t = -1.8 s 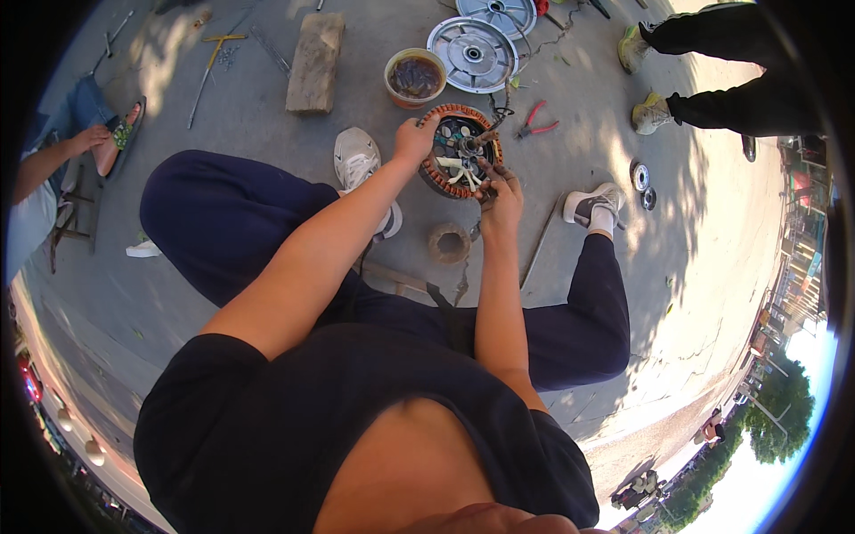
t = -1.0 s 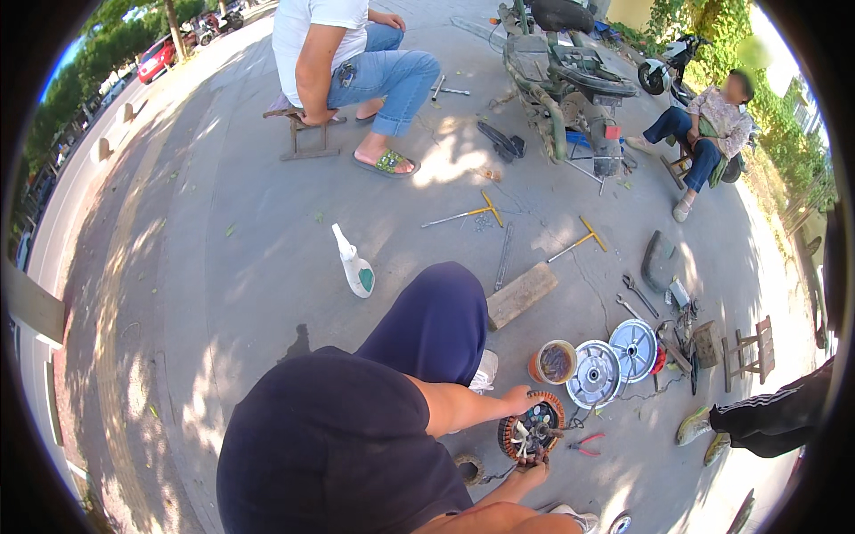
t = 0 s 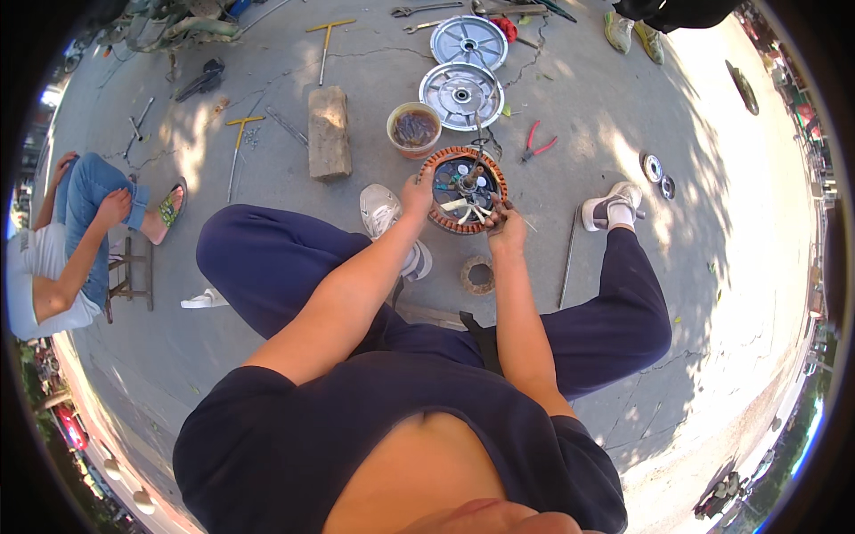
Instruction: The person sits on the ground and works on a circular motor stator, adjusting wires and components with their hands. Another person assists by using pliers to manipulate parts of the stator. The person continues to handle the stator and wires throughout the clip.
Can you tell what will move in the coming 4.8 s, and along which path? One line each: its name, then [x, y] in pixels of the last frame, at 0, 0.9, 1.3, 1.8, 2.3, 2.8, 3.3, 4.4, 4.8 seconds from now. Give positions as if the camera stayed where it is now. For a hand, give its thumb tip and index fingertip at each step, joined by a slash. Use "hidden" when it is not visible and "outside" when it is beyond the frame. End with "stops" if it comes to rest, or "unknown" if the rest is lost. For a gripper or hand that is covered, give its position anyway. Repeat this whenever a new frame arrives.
left hand: [428, 166]/[430, 179] [424, 165]/[427, 178] [424, 165]/[426, 177] [422, 163]/[427, 176] [424, 164]/[427, 177] [423, 164]/[428, 176] [427, 162]/[429, 177] [432, 165]/[429, 176] [452, 171]/[435, 176]
right hand: [500, 211]/[503, 199] [488, 187]/[489, 185] [481, 194]/[484, 188] [474, 204]/[482, 186] [464, 210]/[475, 192] [462, 216]/[468, 207] [465, 213]/[469, 207] [482, 207]/[478, 199] [475, 212]/[476, 207]

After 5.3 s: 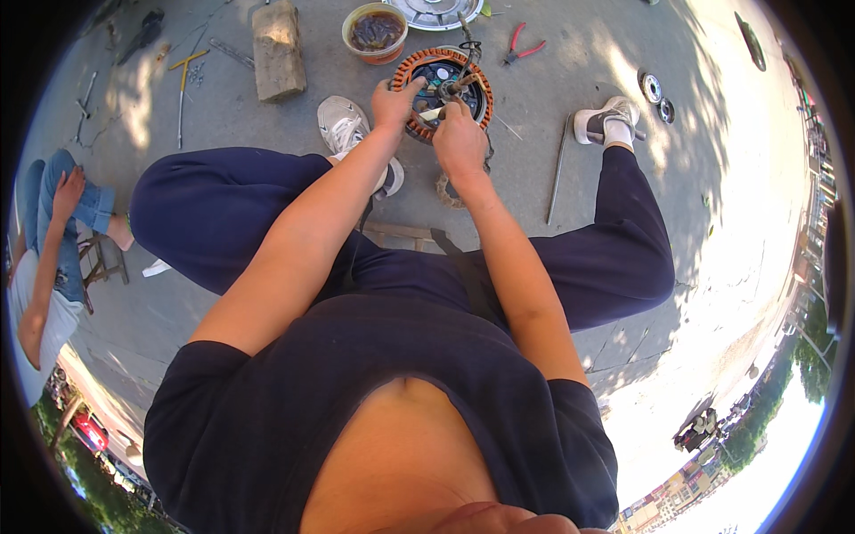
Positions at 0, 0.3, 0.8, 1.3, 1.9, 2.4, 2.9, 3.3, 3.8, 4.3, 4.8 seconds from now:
left hand: [423, 78]/[406, 82] [416, 79]/[401, 83] [408, 88]/[386, 75] [407, 83]/[375, 80] [411, 83]/[380, 80] [411, 82]/[379, 81] [411, 84]/[378, 79] [408, 83]/[376, 80] [415, 83]/[380, 78] stops
right hand: [448, 119]/[447, 115] [441, 119]/[442, 113] [434, 125]/[433, 115] [429, 124]/[426, 115] [424, 123]/[421, 115] [447, 112]/[437, 108] [440, 116]/[433, 109] [435, 123]/[437, 118] [437, 117]/[436, 114] [442, 114]/[432, 110] [451, 107]/[446, 83]

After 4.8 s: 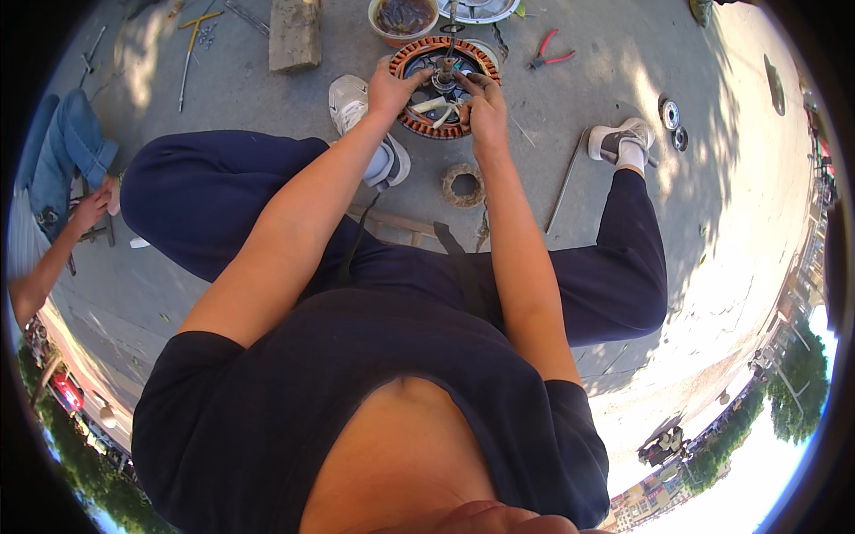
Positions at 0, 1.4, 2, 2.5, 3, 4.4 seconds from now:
left hand: [428, 72]/[400, 61] [434, 71]/[399, 54] [432, 70]/[398, 55] [432, 71]/[400, 57] [446, 79]/[405, 56] [447, 74]/[413, 45]
right hand: [470, 103]/[468, 78] [465, 103]/[468, 72] [461, 113]/[462, 74] [478, 102]/[484, 69] [425, 5]/outside [516, 28]/outside

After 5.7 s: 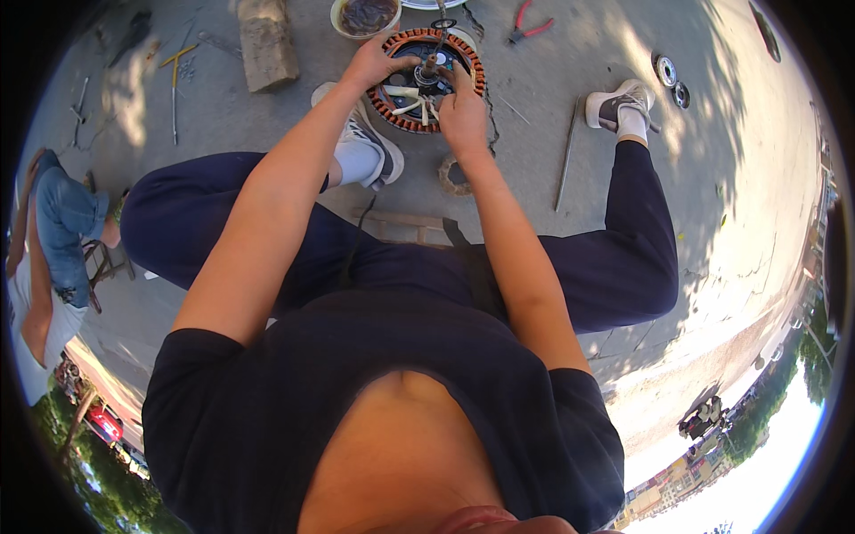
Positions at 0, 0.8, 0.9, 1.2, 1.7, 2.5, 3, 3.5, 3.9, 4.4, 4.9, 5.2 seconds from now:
right hand: [452, 95]/[458, 61] [449, 100]/[459, 62] [449, 93]/[452, 53] [447, 96]/[446, 59] [441, 106]/[445, 68] [457, 80]/[466, 48] [456, 60]/[460, 32] [458, 59]/[457, 36] [466, 80]/[471, 58] [461, 95]/[464, 72] [452, 102]/[459, 74] [442, 101]/[461, 66]

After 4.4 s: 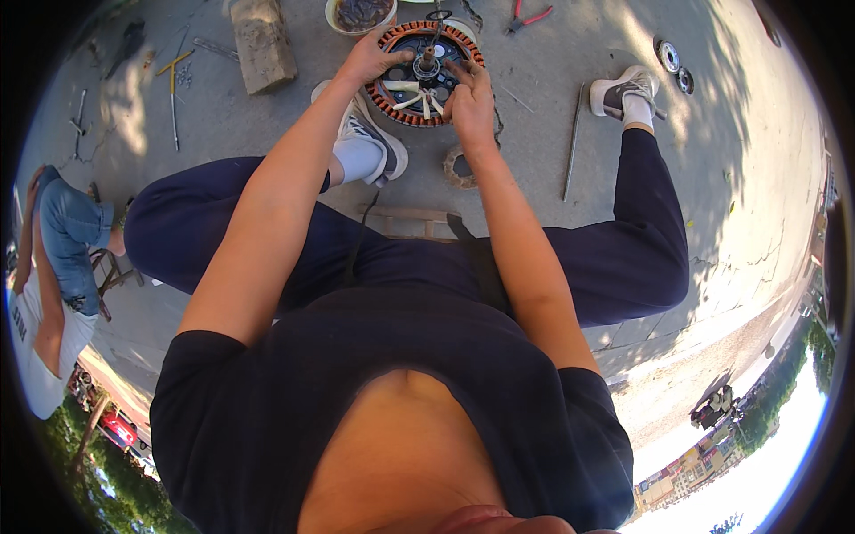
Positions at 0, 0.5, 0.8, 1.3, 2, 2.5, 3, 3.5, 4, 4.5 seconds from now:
right hand: [462, 86]/[464, 62] [453, 94]/[459, 65] [443, 93]/[461, 57] [435, 103]/[459, 62] [440, 105]/[464, 64] [420, 113]/[432, 68] [442, 85]/[450, 54] [450, 91]/[464, 55] [452, 83]/[464, 43] [442, 90]/[448, 46]

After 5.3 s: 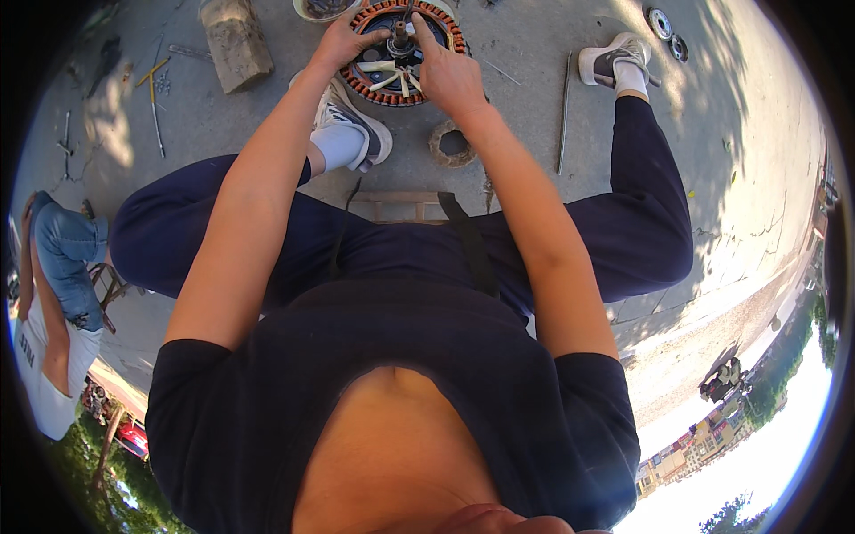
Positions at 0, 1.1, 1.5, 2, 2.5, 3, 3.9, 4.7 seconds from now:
left hand: [386, 34]/[375, 10] [398, 29]/[368, 3] [398, 29]/[366, 4] [398, 28]/[365, 8] [399, 29]/[363, 8] [395, 26]/[362, 9] stops
right hand: [429, 61]/[419, 17] [388, 81]/[397, 65] [403, 90]/[390, 62] [423, 82]/[427, 57] [439, 66]/[451, 36] [438, 76]/[444, 42] [426, 77]/[433, 75] [448, 98]/[444, 86]

